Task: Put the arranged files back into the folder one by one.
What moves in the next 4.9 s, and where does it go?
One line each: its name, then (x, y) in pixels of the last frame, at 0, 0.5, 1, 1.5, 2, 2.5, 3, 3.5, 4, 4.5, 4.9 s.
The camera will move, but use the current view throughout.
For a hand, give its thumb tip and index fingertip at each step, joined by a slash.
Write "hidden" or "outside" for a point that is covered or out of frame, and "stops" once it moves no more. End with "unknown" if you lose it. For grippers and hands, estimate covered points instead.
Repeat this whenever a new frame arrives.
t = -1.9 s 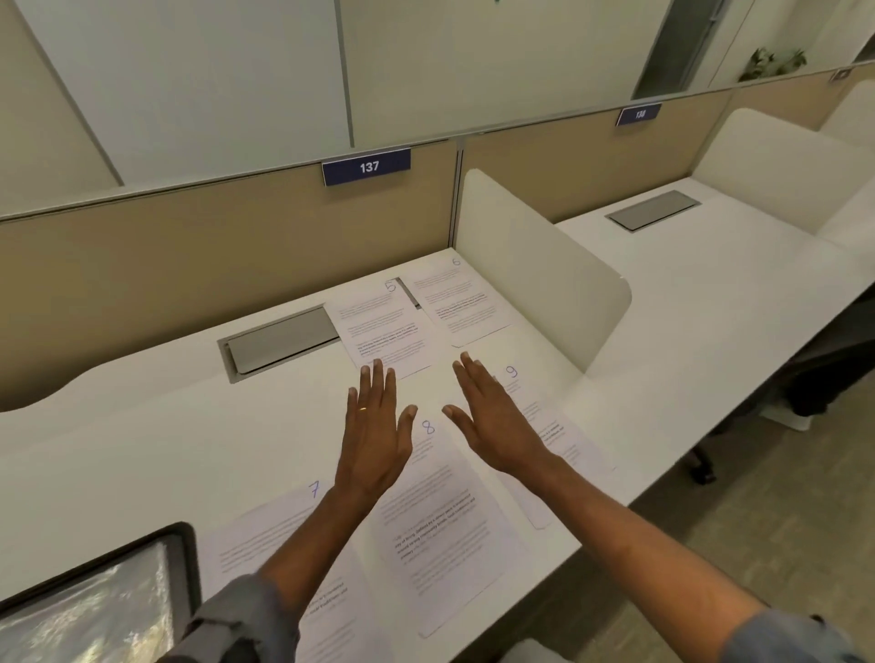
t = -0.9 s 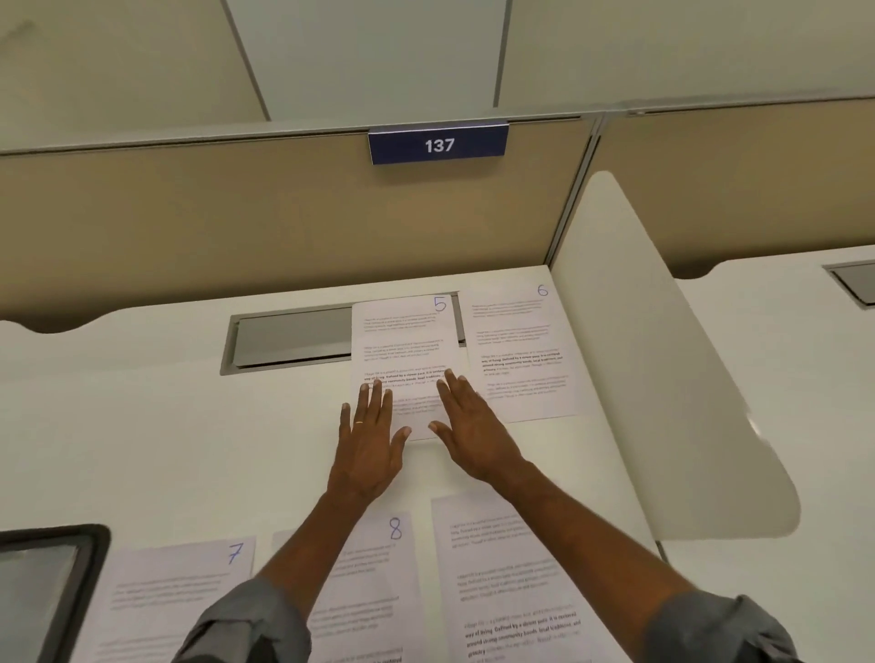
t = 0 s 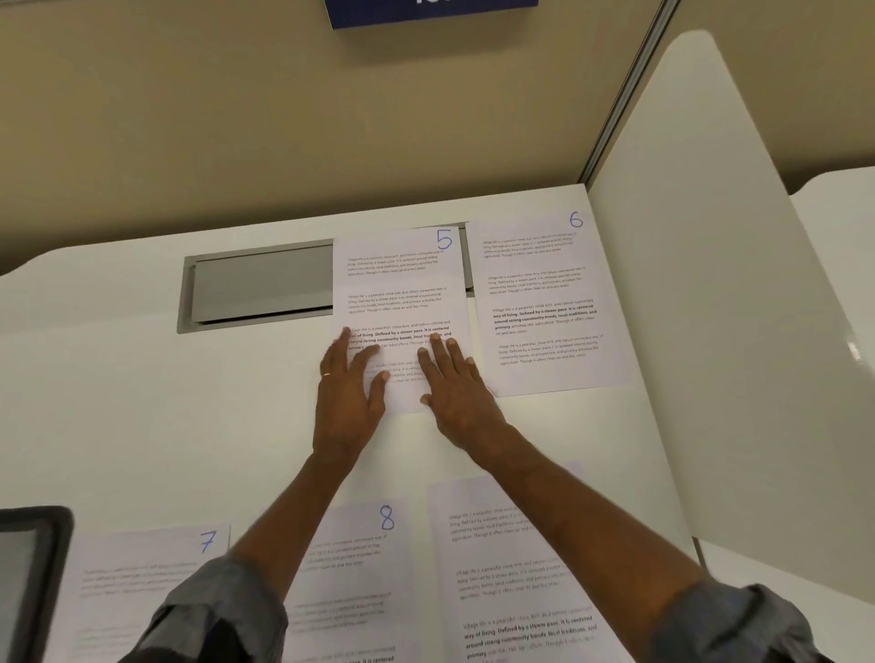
printed sheet numbered 5: (402, 321) (398, 318) (361, 406) (209, 584) outside outside outside outside outside outside outside
clear plastic folder sleeve: (14, 595) (14, 595) (14, 595) (14, 595) (14, 595) (14, 595) (14, 595) (14, 595) (14, 595) (14, 595) outside
left hand: (381, 372)/(370, 349) (353, 350)/(338, 331) (294, 454)/(286, 432) outside/(86, 639) outside outside outside outside outside outside outside
right hand: (425, 391)/(426, 344) (429, 387)/(440, 332) (445, 422)/(450, 388) (288, 618)/(293, 577) outside outside outside outside outside outside outside

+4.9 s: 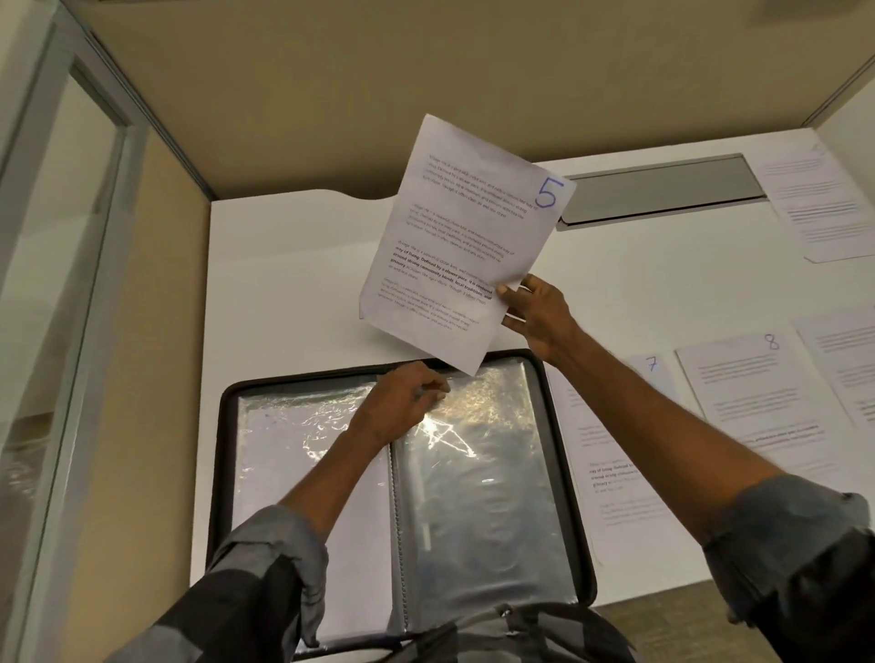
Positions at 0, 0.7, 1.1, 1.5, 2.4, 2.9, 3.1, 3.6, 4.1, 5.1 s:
printed sheet numbered 5: (463, 245) (461, 277) (449, 281) (466, 286) (448, 306) (443, 344) (446, 342) (456, 370) (464, 443) (473, 497)
left hand: (442, 393)/(447, 389) (441, 388)/(440, 381) (451, 391)/(443, 370) (425, 392)/(420, 378) (409, 365)/(403, 349) (406, 357)/(394, 332) (409, 362)/(397, 335) (415, 396)/(396, 362) (466, 497)/(455, 449) (496, 554)/(468, 489)
right hand: (497, 289)/(498, 278) (504, 303)/(501, 288) (497, 297)/(493, 284) (506, 301)/(502, 289) (495, 319)/(488, 306) (493, 314)/(495, 299) (467, 265)/(462, 230) (444, 300)/(434, 301) (450, 365)/(440, 368) (484, 355)/(480, 355)

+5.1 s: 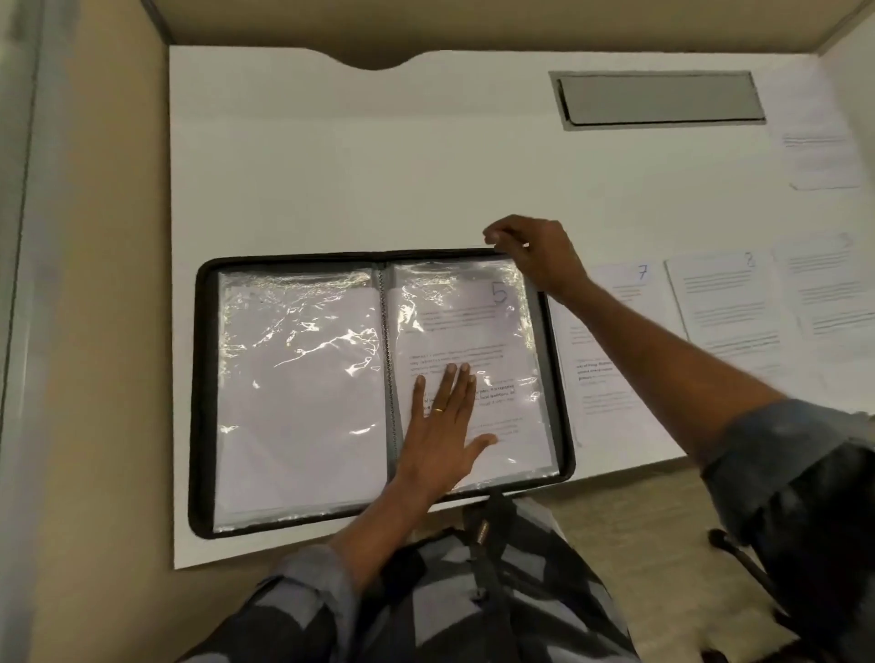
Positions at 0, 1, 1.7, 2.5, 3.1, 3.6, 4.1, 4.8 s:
printed sheet numbered 5: (469, 383) (459, 379) (313, 428) (327, 402) (327, 402) hidden hidden hidden
clear plastic folder sleeve: (469, 379) (455, 373) (312, 422) (330, 406) (330, 406) hidden hidden hidden
left hand: (490, 433)/(464, 376) (461, 442)/(457, 427) (254, 511)/(203, 465) (367, 483)/(371, 437) (663, 496)/(647, 420) outside/(874, 414) outside outside
right hand: (496, 236)/(490, 238) (502, 448)/(493, 404) (366, 511)/(348, 469) (489, 492)/(513, 434) (766, 522)/(797, 479) outside outside outside

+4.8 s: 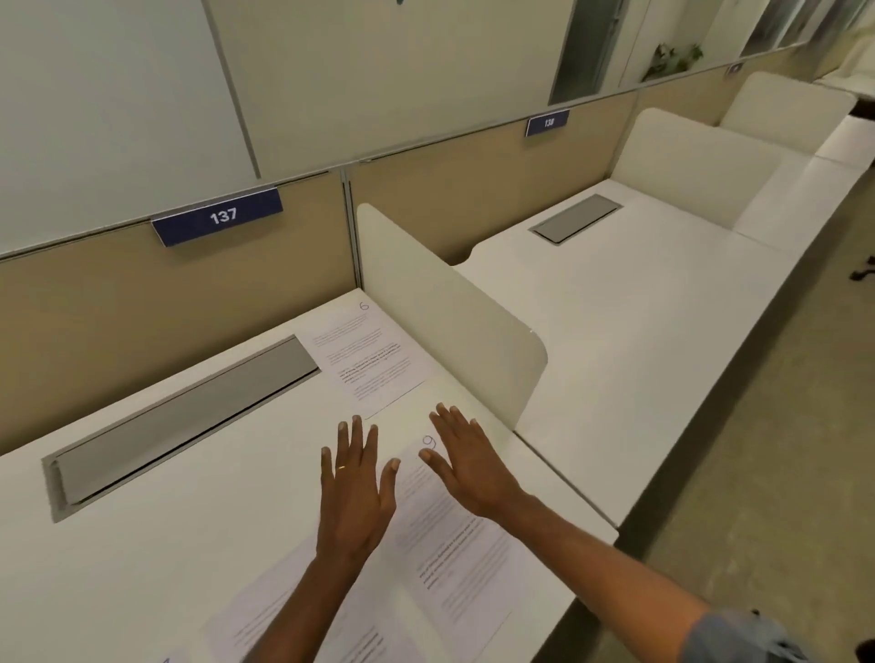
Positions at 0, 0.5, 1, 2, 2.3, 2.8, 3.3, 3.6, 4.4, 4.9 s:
printed sheet numbered 6: (364, 355) (364, 355) (364, 355) (360, 354) (359, 356) (362, 350) (360, 411) (331, 489) outside outside
left hand: (393, 461)/(370, 423) (398, 390)/(372, 379) (382, 396)/(365, 397) (365, 377)/(330, 367) (358, 360)/(329, 363) (349, 360)/(339, 355) (329, 437)/(318, 432) (294, 541)/(278, 530) outside outside
right hand: (427, 450)/(434, 410) (413, 356)/(417, 341) (404, 365)/(407, 354) (405, 376)/(407, 356) (406, 382)/(407, 357) (412, 352)/(421, 333) (406, 390)/(401, 383) (389, 457)/(380, 449) outside outside

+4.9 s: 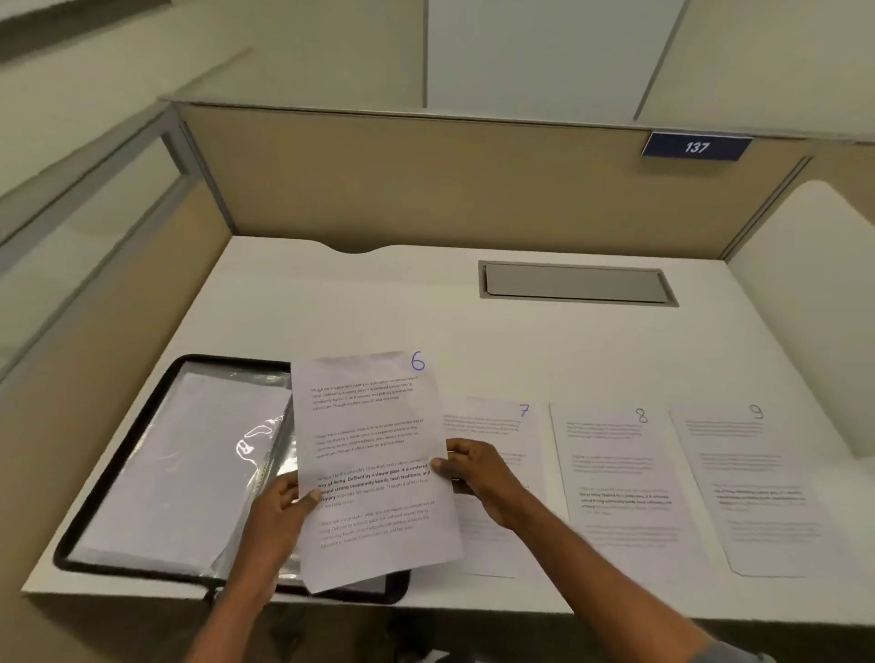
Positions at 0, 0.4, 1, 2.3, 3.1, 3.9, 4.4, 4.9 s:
printed sheet numbered 6: (375, 466) (362, 418) (403, 402) (369, 293) (357, 317) (347, 343) (349, 350) (339, 420)
clear plastic folder sleeve: (290, 458) (290, 458) (290, 458) (353, 497) (344, 497) (341, 479) stops
left hand: (319, 490)/(315, 473) (316, 434)/(315, 421) (324, 420)/(338, 393) (328, 377)/(337, 372) (316, 381)/(296, 376) (311, 360)/(315, 350) (297, 364)/(296, 343) (311, 444)/(322, 409)
right hand: (433, 462)/(427, 453) (413, 430)/(415, 422) (439, 441)/(445, 432) (393, 328)/(396, 326) (393, 338)/(395, 336) (395, 333)/(404, 321) (354, 300)/(351, 297) (341, 363)/(337, 362)

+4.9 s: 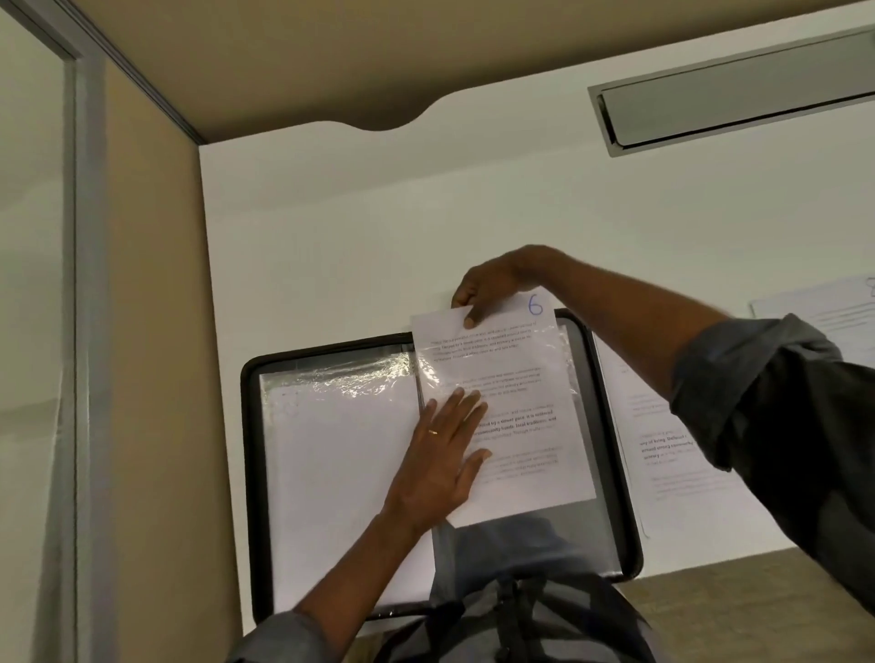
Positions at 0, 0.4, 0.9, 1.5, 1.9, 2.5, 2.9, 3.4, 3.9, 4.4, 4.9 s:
printed sheet numbered 6: (503, 407) (510, 446) (511, 472) (515, 476) (489, 485) (355, 489) (347, 475) stops
clear plastic folder sleeve: (517, 458) (517, 458) (517, 458) (517, 458) (490, 470) (356, 483) (347, 471) stops
left hand: (487, 450)/(480, 402) (506, 486)/(492, 432) (562, 524)/(523, 452) (559, 512)/(557, 482) (530, 565)/(528, 529) (326, 609)/(261, 570) (366, 612)/(310, 544) (655, 609)/(609, 513) (770, 534)/(725, 464) (726, 504)/(701, 443) (727, 506)/(704, 447)
right hand: (469, 326)/(463, 326) (479, 363)/(469, 365) (479, 389)/(477, 390) (591, 400)/(574, 389) (559, 556)/(552, 514) (356, 627)/(347, 561) (436, 623)/(435, 546) (717, 589)/(728, 512) (865, 570)/(828, 474) (778, 485)/(794, 438) (778, 455)/(778, 446)

